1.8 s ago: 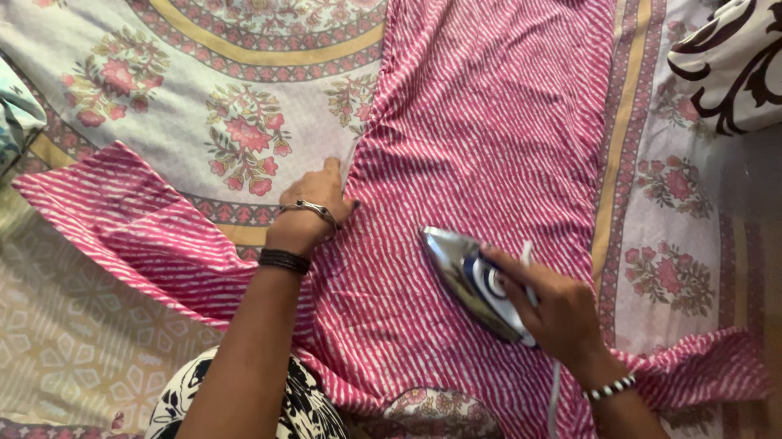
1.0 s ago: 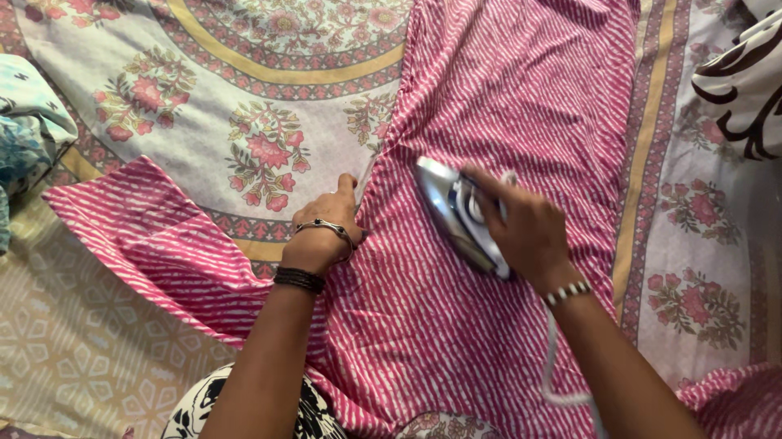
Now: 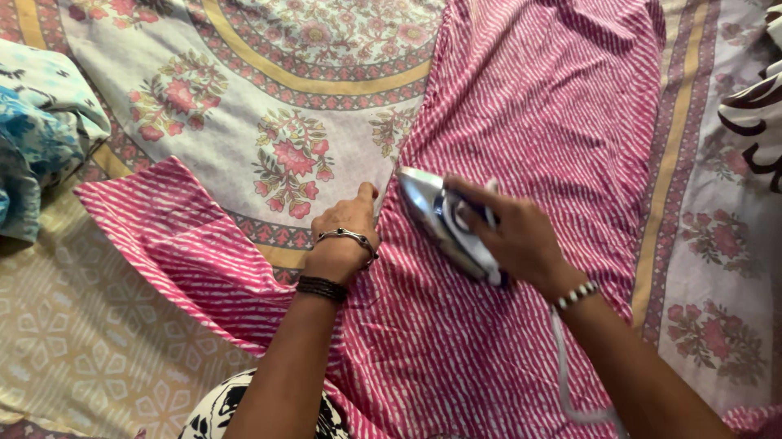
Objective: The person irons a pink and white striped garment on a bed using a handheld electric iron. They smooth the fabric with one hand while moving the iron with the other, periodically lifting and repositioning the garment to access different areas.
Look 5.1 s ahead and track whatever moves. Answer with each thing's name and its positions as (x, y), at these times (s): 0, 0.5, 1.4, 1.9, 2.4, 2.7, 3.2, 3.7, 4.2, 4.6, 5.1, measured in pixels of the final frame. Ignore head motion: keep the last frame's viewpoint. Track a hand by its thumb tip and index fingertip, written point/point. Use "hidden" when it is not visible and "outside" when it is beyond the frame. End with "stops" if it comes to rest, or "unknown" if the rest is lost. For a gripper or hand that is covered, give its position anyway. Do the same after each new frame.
blue and white electric iron: (452, 227) (458, 177) (464, 242) (463, 265) (430, 367) (442, 297) (412, 367) (420, 312) (429, 310) (414, 357) (441, 280)
left hand: (358, 226)/(368, 194) (358, 228)/(365, 195) (370, 212)/(363, 199) (370, 218)/(368, 203) (391, 226)/(365, 204) (398, 207)/(366, 211) (389, 222)/(355, 205) (369, 203)/(353, 201) (390, 216)/(345, 259) (334, 239)/(331, 235) (342, 237)/(342, 238)
right hand: (465, 213)/(452, 184) (466, 150)/(460, 118) (480, 224)/(466, 197) (477, 253)/(471, 222) (450, 371)/(443, 342) (451, 285)/(472, 282) (428, 373)/(435, 347) (426, 300)/(445, 296) (434, 295)/(466, 296) (426, 353)/(446, 343) (444, 255)/(471, 253)

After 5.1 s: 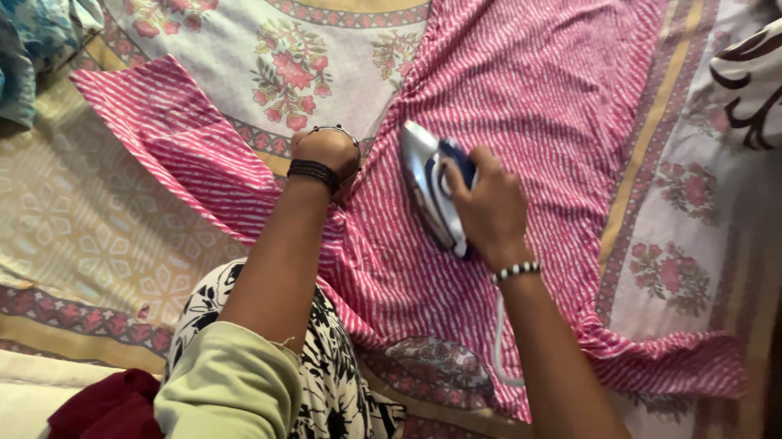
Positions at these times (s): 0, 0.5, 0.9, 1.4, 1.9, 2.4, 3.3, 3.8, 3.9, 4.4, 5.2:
blue and white electric iron: (437, 189) (485, 252) (526, 261) (565, 247) (578, 310) (582, 301) (577, 341) (575, 279) (558, 311) (564, 270) (474, 288)
left hand: (342, 159)/(342, 161) (357, 169)/(354, 147) (412, 202)/(429, 141) (437, 292)/(482, 194) (438, 290)/(480, 183) (445, 286)/(485, 182) (442, 281)/(486, 180) (445, 277)/(487, 178) (442, 276)/(485, 177) (467, 248)/(481, 170) (481, 202)/(469, 157)
right hand: (443, 164)/(467, 167) (506, 238)/(520, 245) (544, 254)/(547, 220) (590, 231)/(583, 205) (601, 296)/(600, 283) (609, 287)/(610, 272) (593, 337)/(591, 319) (590, 254)/(590, 243) (572, 302)/(572, 282) (581, 247)/(577, 238) (480, 279)/(477, 266)

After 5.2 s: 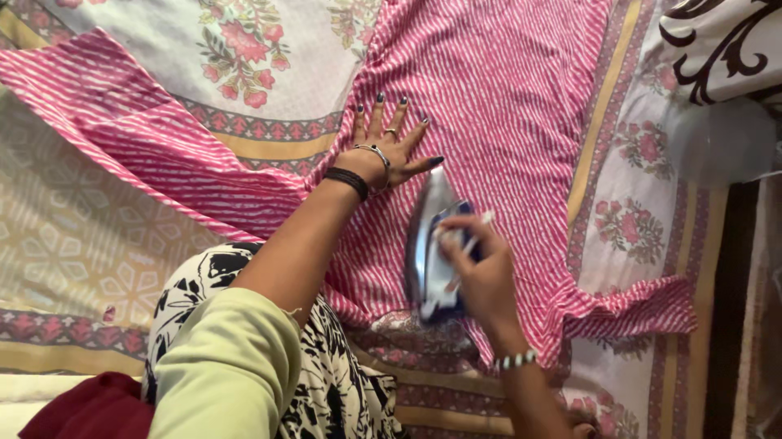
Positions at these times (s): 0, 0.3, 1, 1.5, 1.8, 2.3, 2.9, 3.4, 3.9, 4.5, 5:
blue and white electric iron: (437, 246) (404, 226) (359, 218) (372, 234) (404, 171) (459, 198) (497, 244) (506, 278) (504, 245) (515, 198) (514, 196)
left hand: (440, 162)/(427, 117) (425, 121)/(443, 93) (397, 50)/(371, 107) (404, 75)/(367, 80) (402, 70)/(369, 86) (409, 97)/(361, 110) (392, 131)/(360, 122) (389, 143)/(363, 122) (364, 179)/(383, 90) (396, 167)/(380, 92) (405, 157)/(383, 80)
right hand: (443, 237)/(439, 224) (411, 214)/(401, 199) (359, 204)/(348, 197) (379, 226)/(366, 215) (411, 145)/(405, 136) (475, 168)/(466, 162) (518, 223)/(511, 210) (531, 255)/(525, 240) (526, 225)/(521, 212) (530, 172)/(527, 164) (525, 182)/(520, 169)

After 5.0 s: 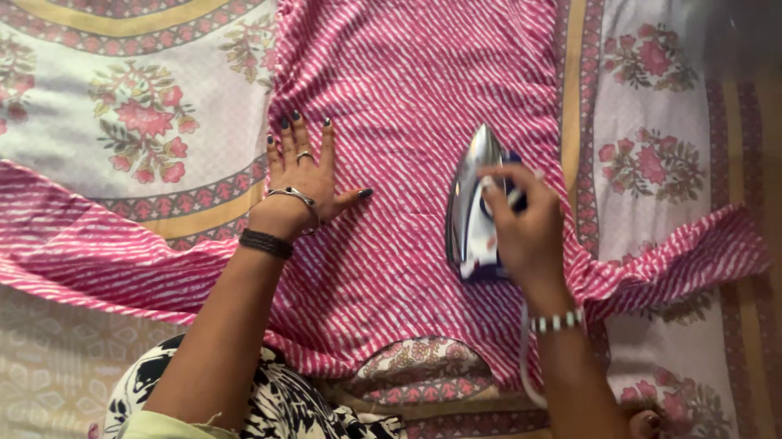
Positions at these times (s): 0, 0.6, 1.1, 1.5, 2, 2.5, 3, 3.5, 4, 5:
blue and white electric iron: (481, 207) (464, 249) (471, 156) (437, 250) (428, 127) (384, 131) (352, 148) (336, 125) (321, 121) (384, 204)
left hand: (367, 190)/(323, 119) (362, 188)/(318, 117) (360, 181)/(314, 117) (326, 139)/(287, 95) (275, 133)/(248, 84) (265, 140)/(234, 88) (261, 120)/(229, 93) (253, 117)/(259, 114) (265, 92)/(249, 80) (307, 201)/(277, 172)
right hand: (488, 188)/(480, 175) (484, 247)/(505, 197) (479, 121)/(483, 90) (441, 249)/(420, 212) (434, 88)/(442, 73) (377, 116)/(408, 115) (343, 151)/(369, 132) (324, 114)/(352, 114) (313, 104)/(347, 103) (375, 192)/(403, 186)

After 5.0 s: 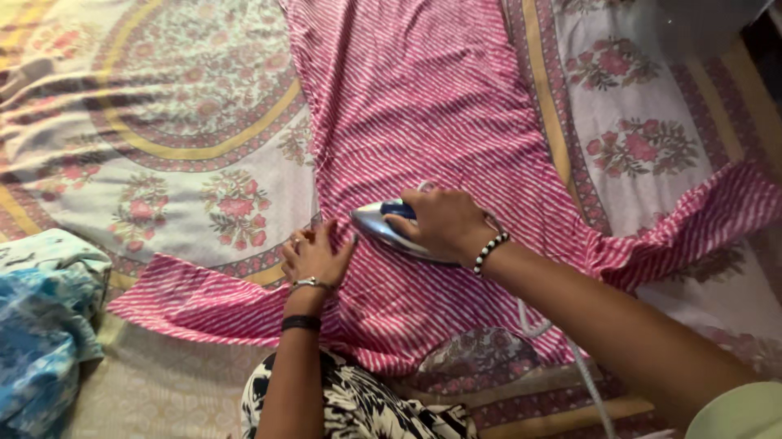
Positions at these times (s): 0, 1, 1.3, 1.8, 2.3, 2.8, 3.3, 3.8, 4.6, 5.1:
blue and white electric iron: (401, 229) (404, 257) (403, 252) (403, 257) (413, 271) (422, 291) (392, 246) (416, 302) (443, 329) (426, 289)
left hand: (354, 243)/(331, 227) (289, 350)/(204, 311) (290, 352)/(209, 310) (292, 359)/(208, 315) (275, 393)/(185, 352) (296, 384)/(196, 343) (313, 355)/(206, 314) (347, 316)/(318, 320) (340, 347)/(326, 338) (334, 346)/(319, 335)
right hand: (390, 222)/(413, 213) (391, 253)/(416, 238) (393, 248)/(415, 234) (403, 256)/(420, 241) (406, 295)/(402, 262) (419, 319)/(425, 295) (392, 245)/(399, 228) (421, 308)/(415, 290) (446, 348)/(446, 316) (420, 292)/(428, 276)

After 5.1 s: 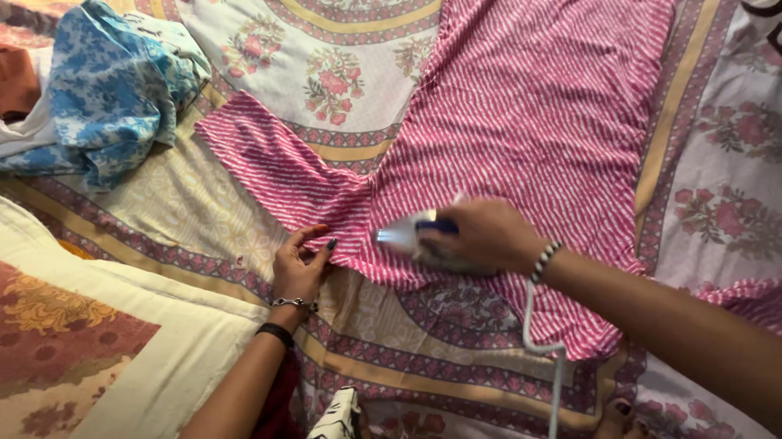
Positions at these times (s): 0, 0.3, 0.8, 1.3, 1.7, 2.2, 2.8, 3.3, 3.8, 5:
blue and white electric iron: (430, 239) (426, 240) (443, 241) (439, 194) (430, 261) (437, 227) (499, 208) (508, 196) (519, 232) (568, 258)
left hand: (331, 244)/(324, 230) (342, 246)/(328, 232) (385, 287)/(357, 232) (384, 285)/(365, 237) (381, 286)/(365, 240) (382, 264)/(373, 230) (446, 225)/(446, 182) (447, 222)/(445, 178) (443, 220)/(438, 179) (428, 251)/(419, 201)
right hand: (424, 237)/(438, 230) (427, 248)/(439, 222) (443, 248)/(463, 231) (432, 179)/(457, 180) (427, 262)/(450, 247) (441, 222)/(463, 216) (512, 196)/(534, 203) (529, 182)/(527, 159) (525, 216)/(536, 180) (587, 239)/(595, 213)

